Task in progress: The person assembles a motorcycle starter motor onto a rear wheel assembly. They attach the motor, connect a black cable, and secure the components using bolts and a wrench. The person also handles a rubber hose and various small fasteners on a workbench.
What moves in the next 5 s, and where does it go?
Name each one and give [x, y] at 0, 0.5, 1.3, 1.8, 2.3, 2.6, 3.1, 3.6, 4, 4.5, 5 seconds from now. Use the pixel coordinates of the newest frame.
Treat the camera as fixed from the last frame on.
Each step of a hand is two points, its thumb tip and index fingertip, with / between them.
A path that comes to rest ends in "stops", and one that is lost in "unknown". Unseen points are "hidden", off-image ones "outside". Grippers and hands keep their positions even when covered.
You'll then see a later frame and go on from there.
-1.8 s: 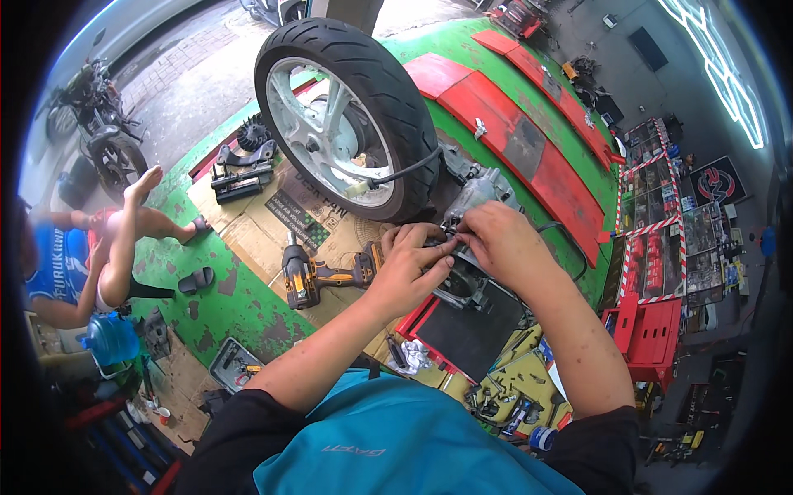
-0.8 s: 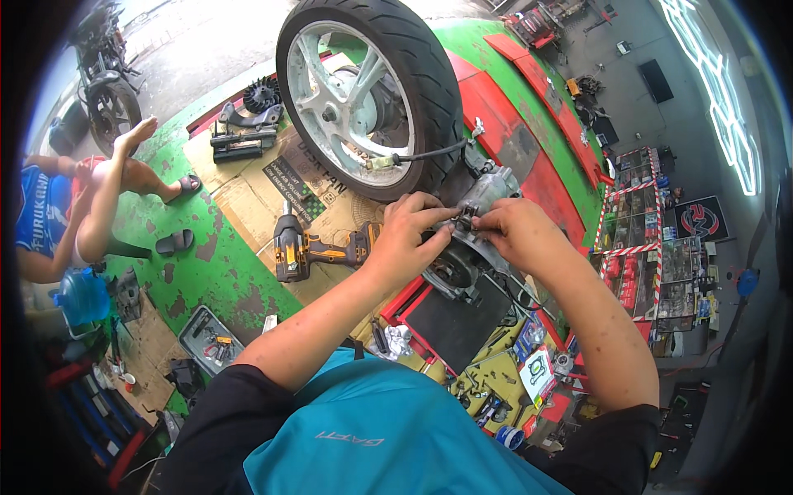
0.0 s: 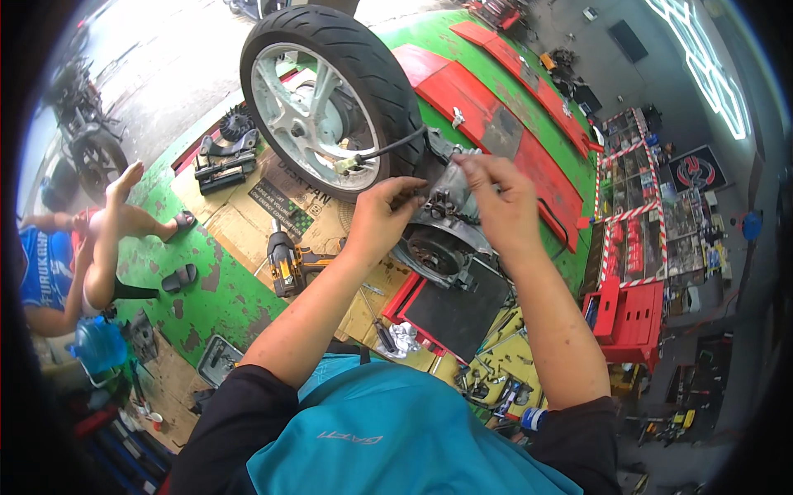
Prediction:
left hand: [419, 203]/[422, 180] [416, 199]/[419, 184] [392, 184]/[390, 177] [383, 176]/[383, 169] [382, 174]/[375, 166] [372, 167]/[367, 159] [364, 178]/[361, 157] [345, 189]/[345, 151] [326, 177]/[316, 138] [353, 178]/[347, 170] [391, 199]/[391, 187]
right hand: [465, 168]/[460, 163] [585, 294]/[557, 287] [498, 405]/[482, 404] [462, 423]/[448, 425] [456, 430]/[443, 433] [466, 424]/[453, 427] [463, 423]/[450, 426] [471, 421]/[457, 424] [476, 419]/[463, 422] [485, 421]/[473, 423] [569, 363]/[555, 359]

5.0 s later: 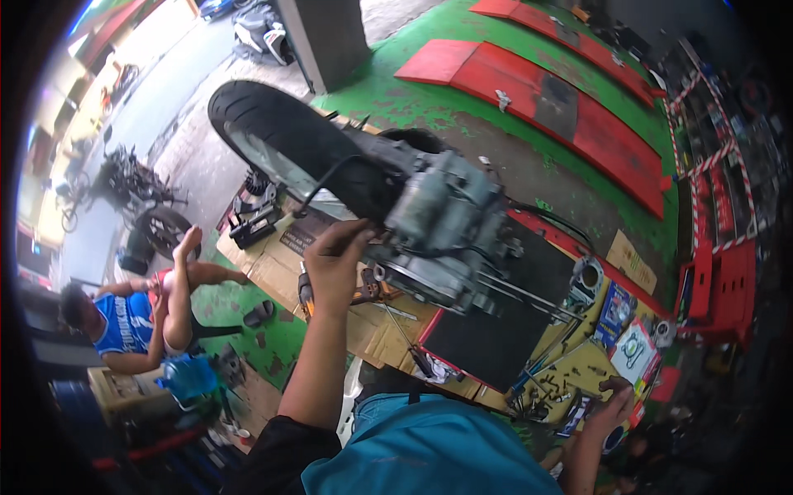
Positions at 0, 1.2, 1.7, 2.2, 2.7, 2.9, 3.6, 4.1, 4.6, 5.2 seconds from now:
left hand: [365, 235]/[363, 222] [387, 253]/[388, 246] [394, 258]/[393, 247] [396, 265]/[395, 255] [399, 268]/[397, 256] [401, 262]/[399, 251] [395, 258]/[394, 250] [402, 270]/[398, 254] [401, 273]/[396, 253] [400, 265]/[394, 249]
right hand: [627, 391]/[612, 384] [407, 287]/[399, 214] [419, 290]/[407, 213] [407, 289]/[412, 219] [406, 286]/[409, 236] [407, 288]/[409, 241] [410, 286]/[409, 246] [407, 282]/[405, 248] [407, 277]/[405, 248] [408, 270]/[406, 249]

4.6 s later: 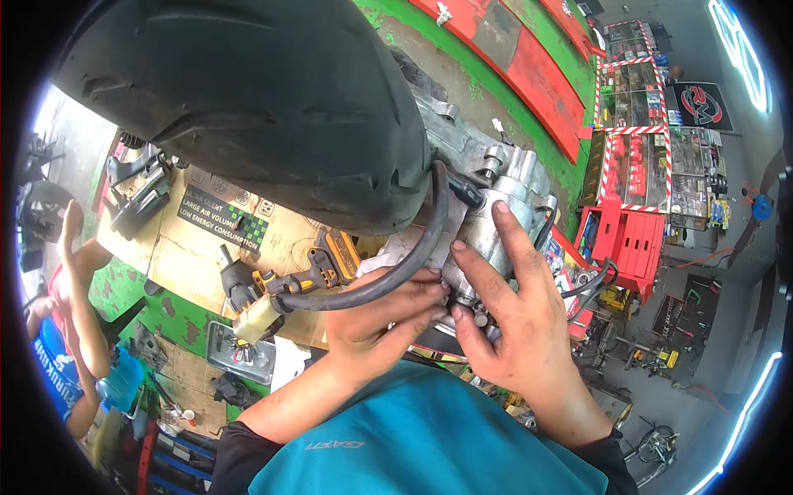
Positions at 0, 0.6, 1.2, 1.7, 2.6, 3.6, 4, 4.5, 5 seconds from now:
left hand: [436, 315]/[435, 294] [438, 308]/[431, 289] [432, 287]/[428, 272] [425, 269]/[424, 257] [431, 264]/[424, 236] [396, 256]/[382, 201] [349, 234]/[334, 180] [357, 227]/[339, 167] [444, 244]/[420, 199]
right hand: [450, 323]/[450, 288] [450, 315]/[451, 289] [473, 330]/[475, 316] [478, 301]/[483, 286] [463, 296]/[485, 279] [430, 287]/[449, 273] [383, 252]/[389, 228] [377, 319]/[398, 292] [486, 387]/[478, 386]

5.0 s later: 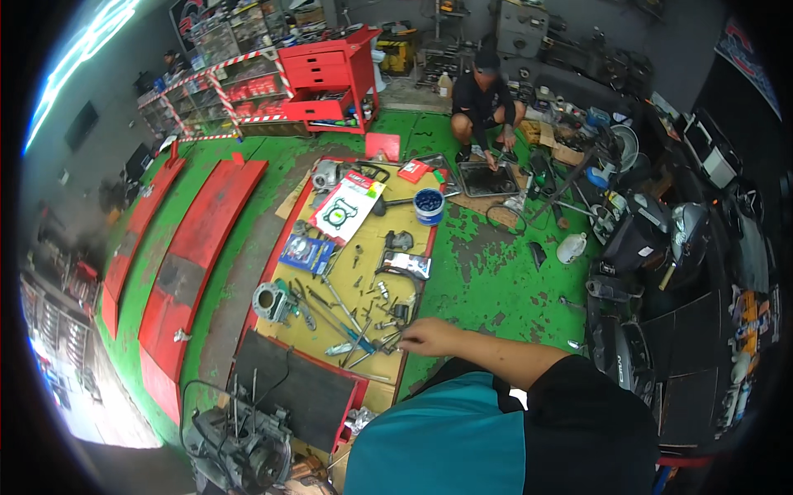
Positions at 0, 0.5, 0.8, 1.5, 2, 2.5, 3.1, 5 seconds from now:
left hand: [248, 454]/[239, 458] [316, 357]/[298, 367] [255, 351]/[237, 366] [360, 114]/[343, 107] [432, 143]/[420, 148] [393, 131]/[382, 139] [314, 121]/[307, 128] [385, 161]/[393, 173]
right hand: [400, 350]/[411, 346] [539, 312]/[540, 324] [559, 299]/[557, 312] [558, 203]/[558, 215] [547, 183]/[550, 185] [479, 109]/[478, 113] [373, 68]/[371, 65] [279, 43]/[273, 43]

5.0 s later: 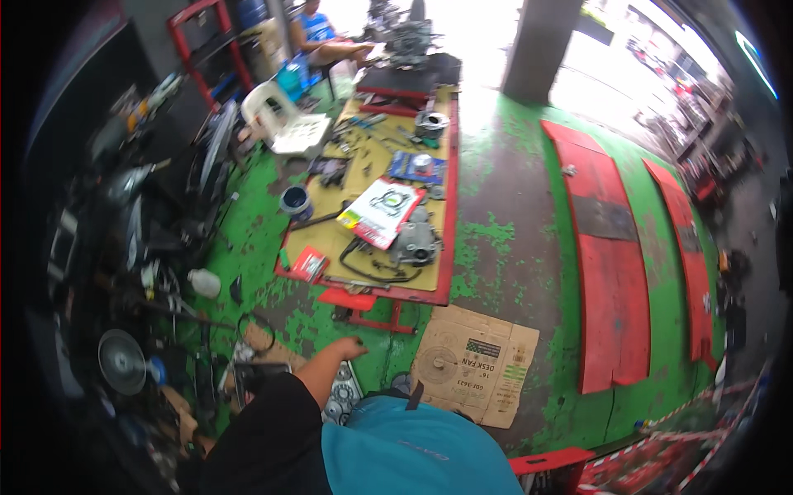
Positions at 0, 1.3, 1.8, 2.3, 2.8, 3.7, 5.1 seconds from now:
Y-shaped metal socket wrench: hidden [294, 217] [238, 208] [256, 139] [298, 100] [342, 65] [410, 17]
left hand: [369, 352]/[360, 343] [259, 382]/[261, 388] [185, 282]/[185, 282] [201, 234]/[202, 239] [249, 169]/[249, 174] [351, 69]/[355, 71] [408, 28]/[414, 27]
right hand: outside/[665, 489] [283, 227]/[287, 217] [229, 214]/[236, 217] [249, 140]/[254, 147] [295, 97]/[297, 106] [347, 59]/[351, 64] [413, 10]/[415, 18]

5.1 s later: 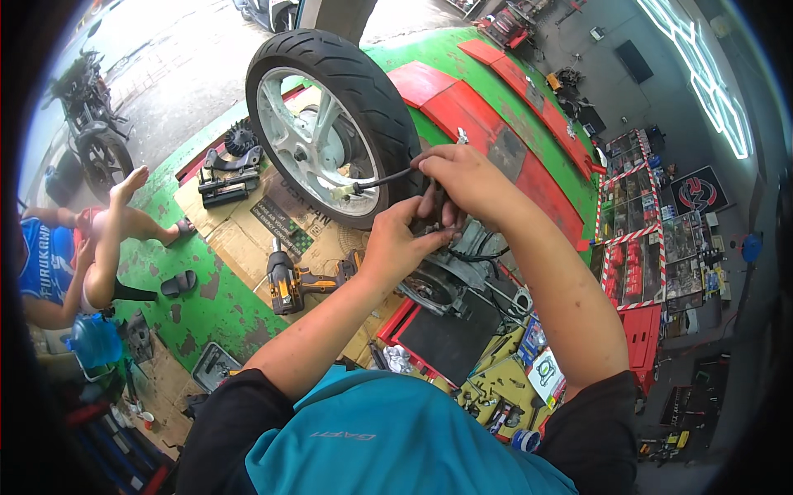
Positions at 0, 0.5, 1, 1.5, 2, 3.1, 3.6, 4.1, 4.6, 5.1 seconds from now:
Y-shaped metal socket wrench: [436, 198] [442, 199] [435, 182] [447, 189] [434, 182] [424, 178] [408, 184] [403, 180] [425, 180] [408, 174]
left hand: [440, 230]/[441, 213] [448, 228]/[449, 211] [449, 225]/[447, 207] [448, 227]/[444, 219] [441, 223]/[441, 208] [429, 214]/[433, 203] [418, 221]/[418, 210] [424, 222]/[423, 210] [427, 224]/[426, 211] [417, 219]/[416, 212]
right hand: [422, 162]/[416, 173] [421, 165]/[429, 180] [434, 204]/[432, 185] [432, 207]/[437, 197] [429, 201]/[438, 197] [426, 179]/[412, 172] [407, 191]/[403, 184] [404, 197]/[403, 191] [407, 196]/[416, 189] [400, 200]/[414, 192]

